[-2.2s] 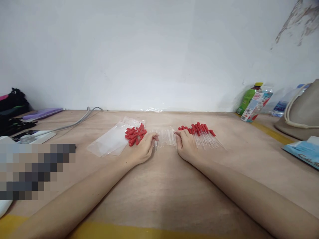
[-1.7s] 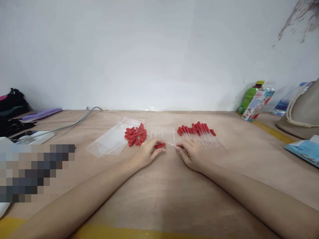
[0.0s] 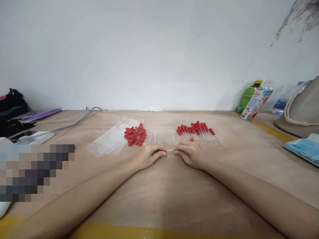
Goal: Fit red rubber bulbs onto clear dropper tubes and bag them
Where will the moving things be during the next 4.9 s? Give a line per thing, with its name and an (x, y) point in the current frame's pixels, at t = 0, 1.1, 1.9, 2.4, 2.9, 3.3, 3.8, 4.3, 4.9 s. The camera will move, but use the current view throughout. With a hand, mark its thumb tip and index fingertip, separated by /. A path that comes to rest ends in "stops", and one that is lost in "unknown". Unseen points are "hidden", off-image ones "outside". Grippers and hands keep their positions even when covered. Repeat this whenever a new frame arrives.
red rubber bulb: (163, 151) (162, 150) (196, 131) hidden hidden hidden hidden hidden hidden
red rubber bulb: hidden hidden hidden hidden hidden hidden (138, 133) (156, 135) (163, 143)
clear dropper tube: hidden hidden hidden hidden hidden (174, 133) (182, 141) (178, 139) (173, 144)
left hand: (165, 153)/(166, 153) (167, 152)/(167, 149) (161, 147)/(158, 139) (161, 146)/(158, 141) (157, 139)/(154, 134) (142, 131)/(139, 130) (140, 133)/(139, 134) (151, 136)/(155, 131) (164, 145)/(165, 144)
right hand: (177, 151)/(176, 153) (173, 151)/(174, 155) (193, 131)/(194, 132) (178, 132)/(182, 137) (173, 132)/(177, 136) (174, 132)/(176, 134) (183, 142)/(185, 145) (183, 143)/(178, 140) (180, 146)/(176, 146)

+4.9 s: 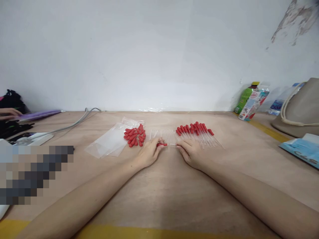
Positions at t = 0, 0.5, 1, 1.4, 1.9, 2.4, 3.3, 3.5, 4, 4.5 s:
red rubber bulb: (162, 144) (165, 145) (164, 144) (164, 148) (165, 152) (162, 147) (165, 151) (164, 151) (162, 149) (199, 132)
clear dropper tube: (173, 145) (172, 145) (170, 145) (171, 149) (171, 152) (171, 147) (171, 151) (171, 152) (170, 150) hidden
left hand: (163, 146)/(165, 145) (165, 147)/(169, 145) (165, 146)/(168, 145) (166, 149)/(168, 150) (168, 154)/(169, 152) (166, 150)/(166, 148) (168, 153)/(169, 151) (169, 153)/(170, 151) (167, 154)/(167, 145) (164, 152)/(166, 147)
right hand: (179, 147)/(175, 146) (177, 147)/(173, 146) (176, 148)/(172, 147) (176, 151)/(172, 150) (176, 152)/(176, 155) (177, 149)/(175, 150) (173, 151)/(172, 154) (173, 151)/(173, 156) (176, 149)/(174, 151) (198, 132)/(196, 131)

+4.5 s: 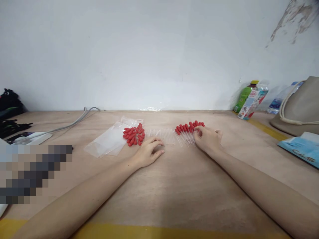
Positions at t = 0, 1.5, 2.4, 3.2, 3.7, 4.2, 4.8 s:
red rubber bulb: hidden (140, 136) (147, 134) (159, 144) (161, 142) (163, 147) (161, 146)
clear dropper tube: hidden (173, 136) (174, 138) (169, 143) (168, 144) (169, 147) (170, 146)
left hand: (163, 151)/(166, 146) (145, 135)/(141, 137) (147, 131)/(149, 131) (162, 146)/(158, 142) (161, 144)/(164, 143) (164, 149)/(167, 149) (164, 149)/(165, 147)
right hand: (197, 131)/(195, 130) (175, 135)/(178, 139) (173, 140)/(173, 140) (174, 145)/(171, 145) (173, 147)/(170, 147) (174, 148)/(169, 149) (176, 147)/(173, 148)

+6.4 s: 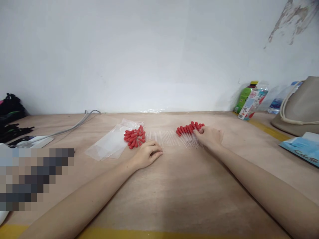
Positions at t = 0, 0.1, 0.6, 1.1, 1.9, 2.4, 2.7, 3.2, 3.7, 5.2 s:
red rubber bulb: hidden hidden hidden (141, 140) (143, 134) (163, 142) (163, 143) (163, 144) (164, 150) (163, 154)
clear dropper tube: hidden hidden hidden (177, 137) (180, 138) (174, 142) (171, 144) (170, 144) (171, 150) (171, 154)
left hand: (162, 152)/(163, 154) (162, 152)/(163, 154) (152, 142)/(149, 139) (144, 141)/(144, 140) (140, 136)/(144, 133) (160, 144)/(160, 136) (163, 146)/(165, 141) (164, 147)/(165, 143) (166, 152)/(168, 151) (167, 155)/(169, 153)
right hand: (196, 130)/(200, 137) (195, 131)/(200, 138) (182, 136)/(183, 139) (178, 135)/(181, 138) (182, 141)/(178, 136) (179, 146)/(176, 144) (177, 147)/(174, 146) (175, 149)/(172, 148) (176, 151)/(172, 151) (172, 152)/(174, 160)

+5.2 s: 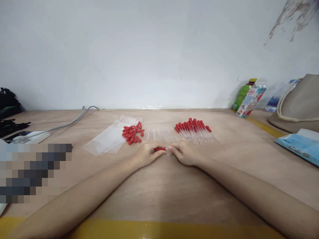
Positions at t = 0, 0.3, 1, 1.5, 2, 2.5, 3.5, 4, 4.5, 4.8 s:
red rubber bulb: (160, 149) (160, 145) (191, 127) hidden hidden hidden hidden hidden hidden hidden
red rubber bulb: hidden hidden hidden hidden (137, 136) (153, 136) (159, 142) (161, 147) stops
clear dropper tube: hidden hidden hidden hidden (176, 132) (174, 134) (167, 142) (168, 147) (169, 145) (169, 148)
left hand: (165, 151)/(166, 149) (163, 149)/(163, 140) (162, 150)/(164, 148) (143, 132)/(144, 131) (142, 141)/(140, 140) (157, 140)/(153, 139) (161, 145)/(163, 142) (163, 149)/(165, 149) stops
right hand: (169, 147)/(172, 156) (172, 145)/(172, 149) (189, 129)/(191, 134) (175, 132)/(179, 138) (176, 132)/(178, 133) (182, 139)/(176, 135) (174, 145)/(171, 145) (174, 147)/(171, 148) (175, 146)/(172, 147) (173, 147)/(172, 150)

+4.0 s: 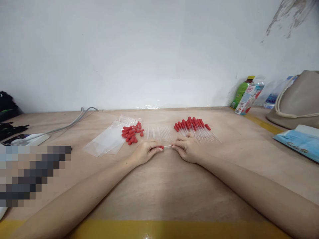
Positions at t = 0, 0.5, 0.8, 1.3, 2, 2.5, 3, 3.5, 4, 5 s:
red rubber bulb: (161, 147) (158, 145) (159, 147) (159, 147) (188, 124) hidden hidden hidden hidden hidden
red rubber bulb: hidden hidden hidden hidden hidden hidden hidden hidden (147, 128) (156, 141)
clear dropper tube: hidden hidden hidden hidden hidden hidden hidden hidden (176, 129) (168, 140)
stack of clear plastic bags: (109, 138) (109, 138) (109, 138) (109, 138) (109, 138) (109, 138) (110, 138) (114, 136) (117, 135) (117, 135)
left hand: (163, 149)/(165, 149) (162, 148)/(163, 147) (164, 150)/(165, 148) (163, 150)/(165, 148) (155, 143)/(157, 139) (151, 137)/(151, 130) (137, 127)/(137, 126) (140, 123)/(140, 123) (151, 125)/(147, 124) (156, 143)/(159, 141)
right hand: (174, 146)/(171, 147) (175, 145)/(172, 146) (173, 146)/(172, 149) (170, 146)/(172, 154) (186, 124)/(189, 132) (176, 130)/(179, 134) (174, 133)/(177, 137) (177, 134)/(180, 138) (178, 130)/(180, 132) (175, 143)/(173, 142)

